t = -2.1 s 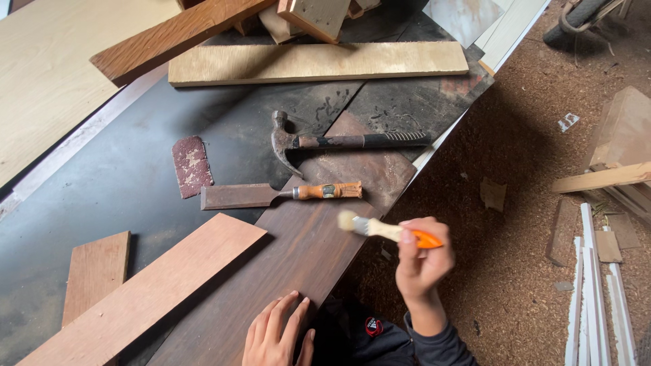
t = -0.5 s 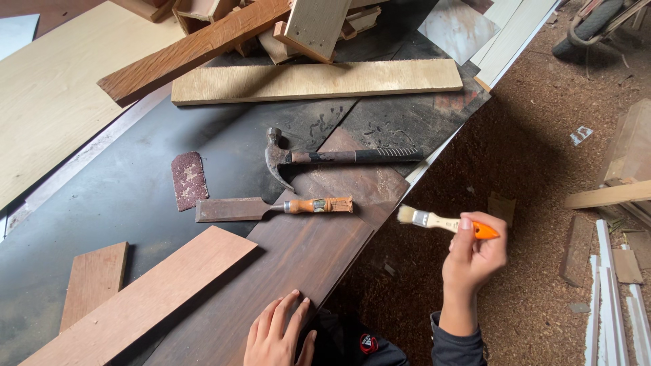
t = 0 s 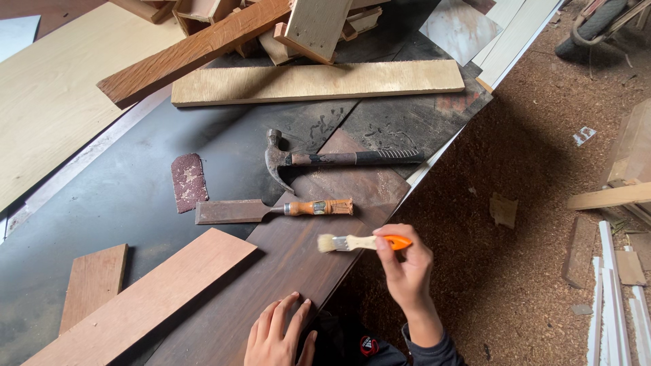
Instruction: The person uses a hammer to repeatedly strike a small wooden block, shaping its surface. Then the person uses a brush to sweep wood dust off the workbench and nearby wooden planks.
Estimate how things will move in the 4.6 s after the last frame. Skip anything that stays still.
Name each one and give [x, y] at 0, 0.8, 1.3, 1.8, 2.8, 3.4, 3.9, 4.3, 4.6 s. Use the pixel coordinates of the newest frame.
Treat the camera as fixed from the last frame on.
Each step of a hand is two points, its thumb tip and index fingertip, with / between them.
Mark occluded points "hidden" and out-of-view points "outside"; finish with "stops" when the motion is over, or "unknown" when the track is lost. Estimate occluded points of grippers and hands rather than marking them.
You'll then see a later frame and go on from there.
small paintbrush with orange-tipped handle: [365, 243] [368, 247] [452, 233] [419, 252] [381, 263] [438, 245] [383, 250] [460, 223] [399, 244]
left hand: [312, 334]/[307, 298] [313, 333]/[308, 300] [313, 334]/[307, 300] [328, 336]/[325, 300] [349, 330]/[345, 291] [353, 328]/[350, 290] stops
right hand: [382, 237]/[381, 233] [392, 241]/[389, 238] [467, 222]/[468, 220] [436, 240]/[432, 240] [402, 256]/[396, 256] [457, 235]/[452, 236] [401, 239]/[397, 238] [476, 215]/[477, 215] [422, 234]/[416, 234]

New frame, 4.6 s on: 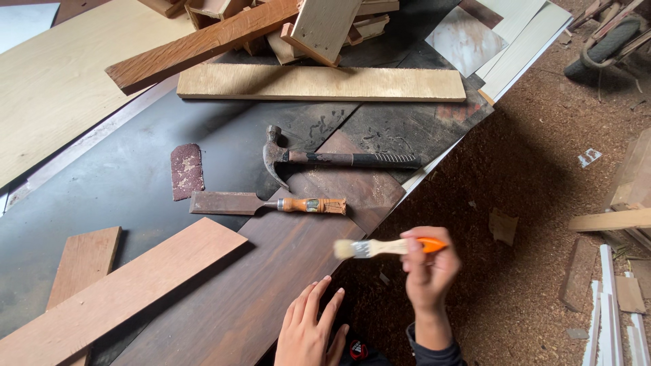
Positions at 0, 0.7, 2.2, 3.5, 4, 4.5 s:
small paintbrush with orange-tipped handle: [391, 247] [450, 229] [342, 260] [440, 213] [349, 242] [364, 230]
left hand: [344, 329]/[340, 287] [345, 329]/[338, 288] [351, 333]/[339, 295] [356, 336]/[343, 295] [348, 335]/[334, 294] [323, 334]/[303, 293]
right hand: [415, 239]/[409, 238] [470, 221]/[467, 221] [361, 251]/[357, 250] [457, 201]/[456, 203] [367, 230]/[364, 228] [380, 215]/[379, 216]

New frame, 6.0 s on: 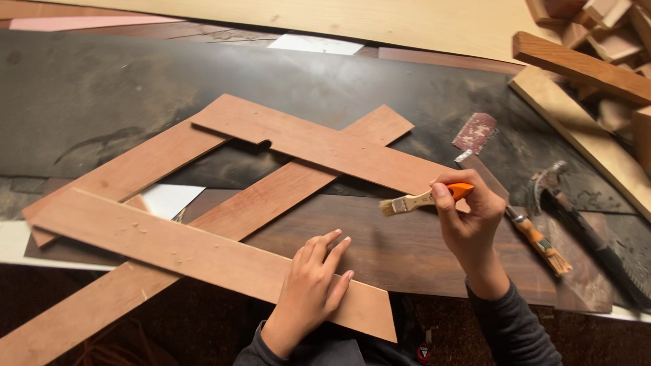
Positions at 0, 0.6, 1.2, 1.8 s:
small paintbrush with orange-tipped handle: [426, 198] [382, 162] [361, 138] [364, 116]
left hand: [351, 275]/[347, 238] [338, 258]/[335, 224] [318, 212]/[311, 179] [323, 199]/[310, 164]
right hand: [440, 180]/[439, 182] [390, 144]/[391, 143] [364, 133]/[366, 126] [367, 106]/[367, 100]

